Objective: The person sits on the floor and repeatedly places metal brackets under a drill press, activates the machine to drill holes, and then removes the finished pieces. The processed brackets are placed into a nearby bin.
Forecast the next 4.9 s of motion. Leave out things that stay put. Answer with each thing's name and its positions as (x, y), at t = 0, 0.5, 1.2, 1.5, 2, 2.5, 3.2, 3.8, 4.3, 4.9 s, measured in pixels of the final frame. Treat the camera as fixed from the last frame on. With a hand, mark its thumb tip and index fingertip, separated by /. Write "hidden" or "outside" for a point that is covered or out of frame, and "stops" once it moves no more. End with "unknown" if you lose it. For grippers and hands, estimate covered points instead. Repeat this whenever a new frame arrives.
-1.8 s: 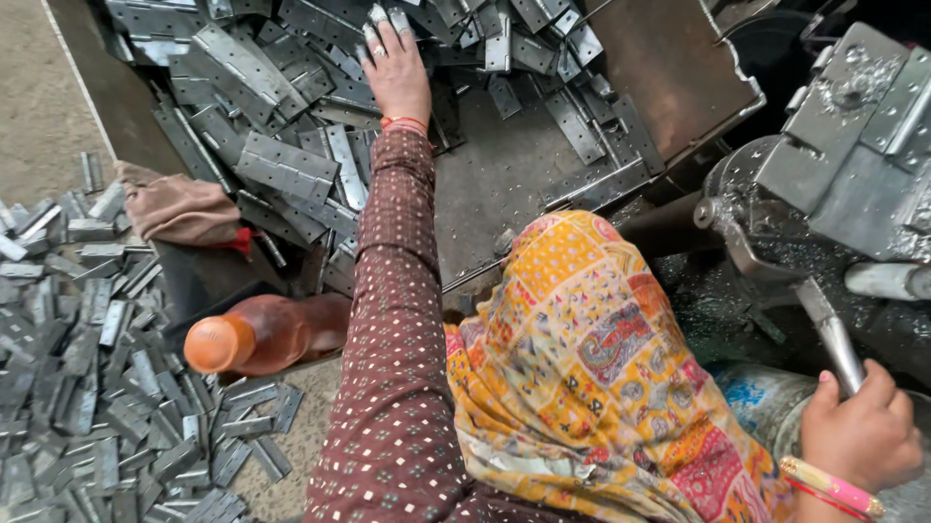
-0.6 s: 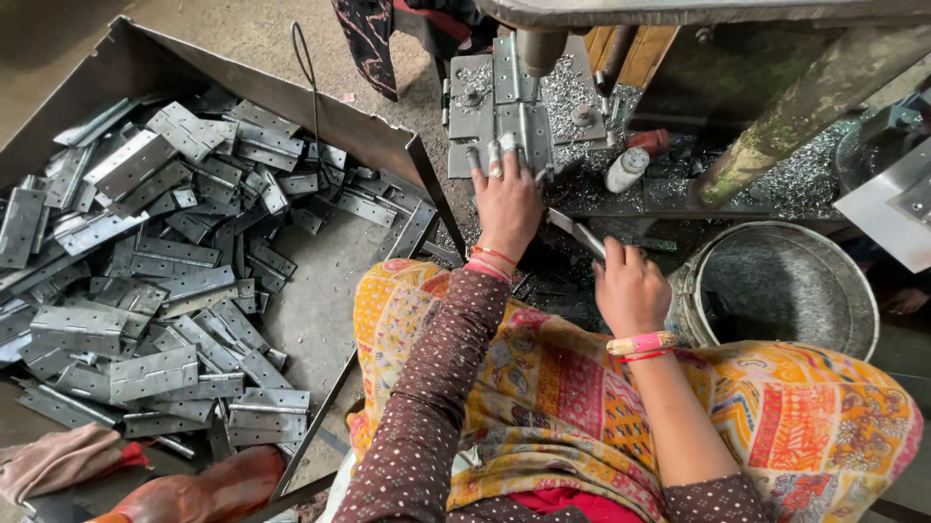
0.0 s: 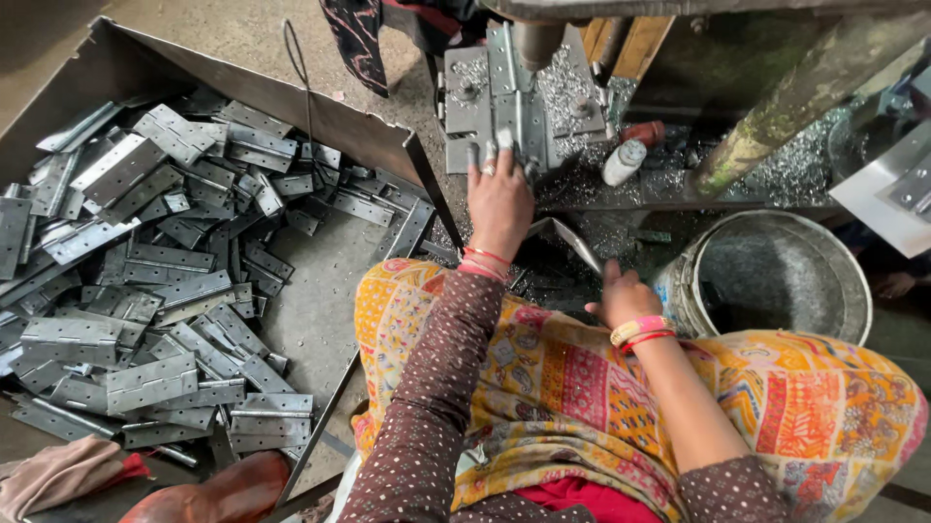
steel hinge with holes: (518, 128) (517, 101) (515, 94) (511, 76) (530, 153) (515, 119) (520, 135) (512, 116) (519, 100) (512, 76)
left hand: (525, 174)/(516, 160) (521, 157)/(514, 151) (519, 141)/(513, 148) (508, 124)/(506, 131) (537, 194)/(532, 186) (521, 144)/(522, 130) (527, 170)/(517, 154) (516, 151)/(512, 144) (523, 149)/(520, 144) (511, 133)/(510, 140)
right hand: (587, 305)/(614, 268) (584, 313)/(613, 262) (590, 306)/(619, 263) (591, 316)/(609, 259) (595, 262)/(620, 219) (597, 259)/(622, 218) (595, 293)/(617, 264) (598, 295)/(619, 259) stops

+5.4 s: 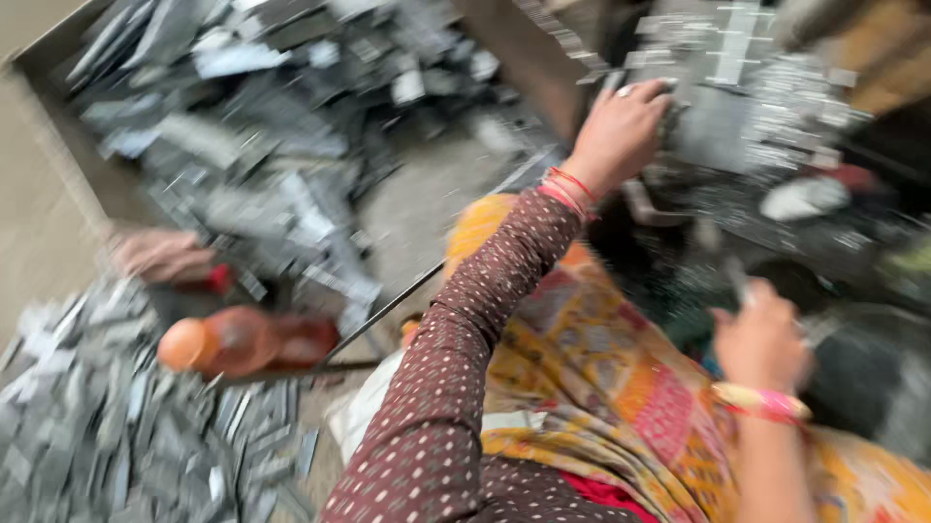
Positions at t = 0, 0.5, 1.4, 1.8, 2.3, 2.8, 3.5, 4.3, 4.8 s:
bent metal lever handle: (733, 273) (761, 243) (743, 246) (736, 264) (740, 269) (723, 268) (706, 274) (700, 279) (698, 279)
steel hinge with holes: hidden hidden (360, 129) (586, 91) (684, 145) (708, 131) (711, 108) (725, 83) (731, 54)
left hand: (640, 121)/(649, 106) (350, 134)/(295, 109) (367, 130)/(369, 129) (570, 123)/(588, 102) (664, 180)/(661, 133) (695, 174)/(691, 148) (695, 156)/(690, 148) (695, 150)/(699, 134) (691, 119)/(685, 121)
right hand: (716, 317)/(751, 297) (779, 310)/(798, 294) (759, 296)/(782, 286) (739, 302)/(767, 284) (736, 301)/(764, 284) (720, 314)/(750, 304) (690, 331)/(740, 313) (674, 346)/(730, 306) (675, 345)/(729, 302)

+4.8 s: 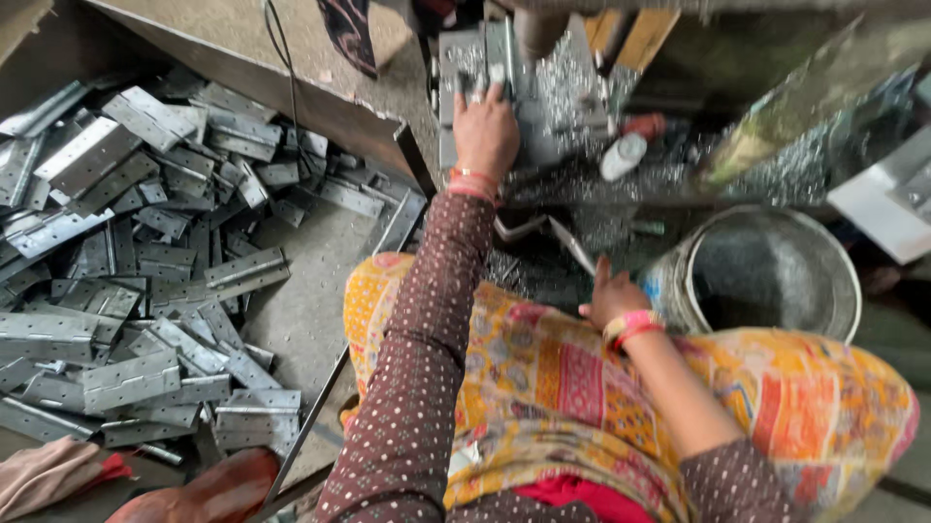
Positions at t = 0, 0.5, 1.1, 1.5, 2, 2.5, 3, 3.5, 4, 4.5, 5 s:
bent metal lever handle: (573, 247) (592, 234) (597, 233) (585, 230) (572, 241) (568, 245) (574, 241) (572, 253) (578, 260) (606, 219) (598, 217)
steel hinge with holes: (509, 58) (553, 169) (512, 129) (529, 139) (518, 126) (515, 118) (517, 94) (513, 91) (516, 79) (522, 65) (522, 65)
steel hinge with holes: (246, 273) (246, 273) (246, 273) (246, 273) (246, 273) (246, 273) (246, 273) (246, 273) (246, 273) (246, 273) (272, 259)
left hand: (503, 119)/(502, 122) (545, 209)/(544, 189) (508, 148)/(505, 127) (533, 178)/(517, 151) (523, 164)/(510, 150) (514, 168)/(505, 152) (519, 151)/(510, 137) (519, 137)/(516, 135) (514, 131)/(510, 136) (347, 197)/(345, 184) (271, 267)/(272, 262)
right hand: (578, 311)/(605, 256) (595, 256)/(621, 218) (593, 251)/(621, 216) (593, 259)/(607, 233) (581, 299)/(607, 266) (577, 306)/(602, 252) (580, 307)/(608, 255) (575, 314)/(606, 256) (582, 323)/(607, 260) (623, 260)/(642, 234) (617, 255)/(632, 234)

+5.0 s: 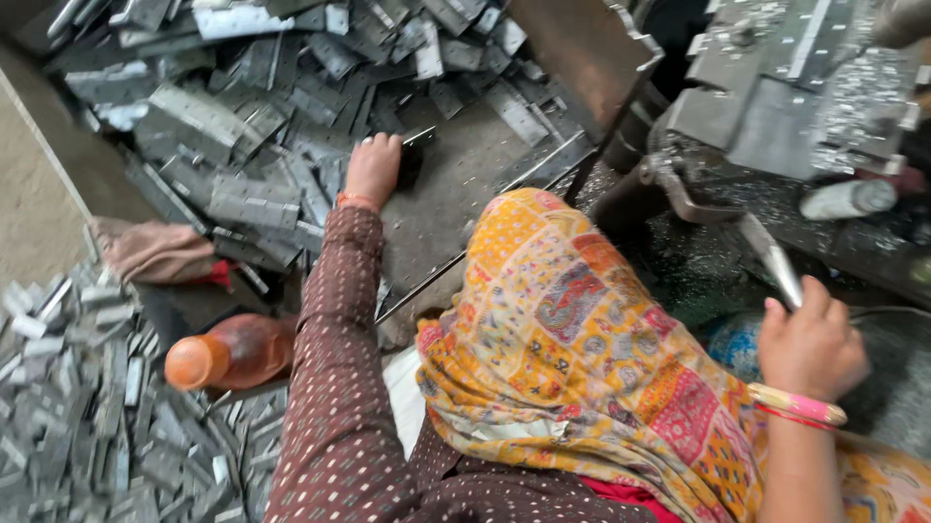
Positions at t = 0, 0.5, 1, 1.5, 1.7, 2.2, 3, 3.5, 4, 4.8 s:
bent metal lever handle: (771, 259) (763, 276) (754, 282) (721, 281) (750, 277) (728, 281) (723, 286) (765, 274) (775, 278) (717, 279)
steel hinge with holes: (407, 148) (758, 105) (807, 168) (792, 121) (788, 143) (780, 111) (796, 57) (778, 118) (821, 117) (740, 133)
left hand: (390, 152)/(393, 147) (654, 148)/(700, 109) (741, 200)/(735, 174) (708, 157)/(719, 130) (727, 190)/(729, 168) (740, 149)/(731, 139) (743, 109)/(731, 114) (738, 172)/(727, 175) (792, 145)/(793, 133) (723, 167)/(730, 137)
right hand: (769, 308)/(804, 296) (755, 316)/(793, 295) (743, 322)/(782, 301) (691, 348)/(746, 313) (722, 326)/(773, 314) (702, 343)/(768, 308) (687, 349)/(761, 306) (742, 306)/(827, 277) (754, 300)/(837, 280) (699, 342)/(749, 316)

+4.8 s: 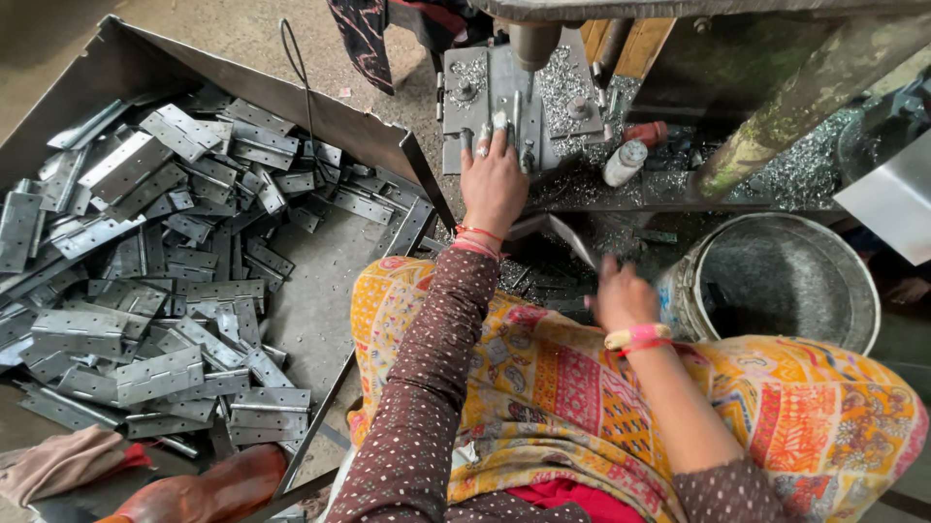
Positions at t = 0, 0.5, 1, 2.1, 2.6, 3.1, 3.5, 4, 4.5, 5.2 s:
bent metal lever handle: (576, 244) (583, 227) (584, 229) (609, 237) (622, 212) (628, 193) (628, 193) (596, 243) (597, 249) (595, 251)
steel hinge with holes: (516, 134) (510, 105) (516, 100) (526, 61) stops
steel hinge with holes: hidden hidden hidden hidden (271, 285) (260, 288) (379, 156) (538, 140) (540, 129) (535, 127)
left hand: (515, 163)/(509, 140) (510, 146)/(508, 139) (522, 141)/(518, 142) (468, 149)/(469, 133) (258, 286)/(266, 269) (248, 284)/(264, 273) (353, 173)/(366, 168) (546, 180)/(534, 147) (541, 171)/(534, 153) (537, 175)/(529, 163)
right hand: (589, 301)/(615, 261) (589, 282)/(616, 250) (585, 284)/(615, 246) (612, 281)/(632, 247) (651, 258)/(662, 232) (694, 257)/(737, 216) (636, 203)/(669, 157) (620, 272)/(643, 280) (646, 269)/(650, 285) (627, 290)/(633, 287)

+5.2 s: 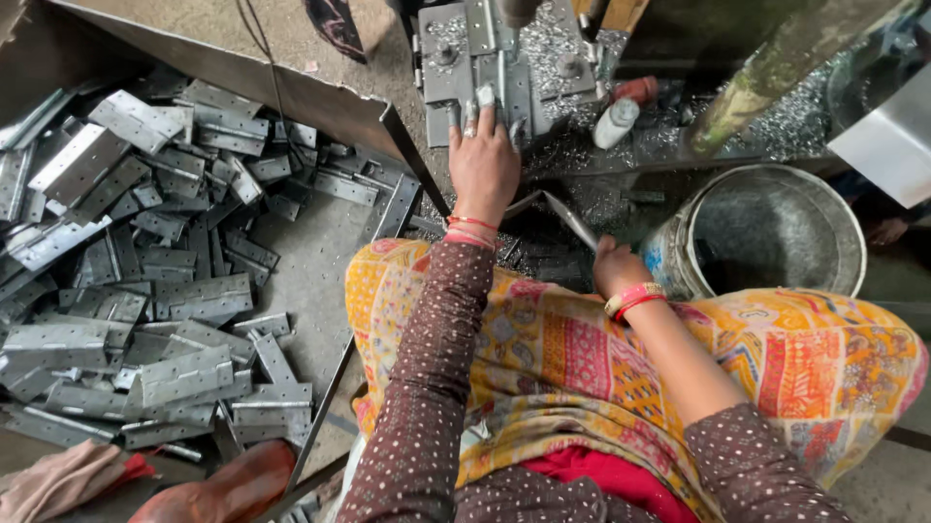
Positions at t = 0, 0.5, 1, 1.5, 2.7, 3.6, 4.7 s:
bent metal lever handle: (572, 221) (574, 234) (575, 226) (575, 226) (573, 192) (568, 219) (565, 233)
steel hinge with holes: (502, 94) (497, 80) (498, 53) (490, 49) (505, 84) (499, 90) (496, 67)
left hand: (507, 145)/(498, 134) (501, 117)/(489, 99) (508, 109)/(504, 102) (492, 94)/(493, 98) (494, 116)/(497, 75) (504, 138)/(489, 116) (504, 115)/(502, 114)
right hand: (604, 258)/(611, 254) (606, 251)/(609, 254) (594, 272)/(609, 245) (591, 273)/(615, 248) (590, 219)/(604, 195) (597, 251)/(604, 229) (579, 283)/(602, 236)

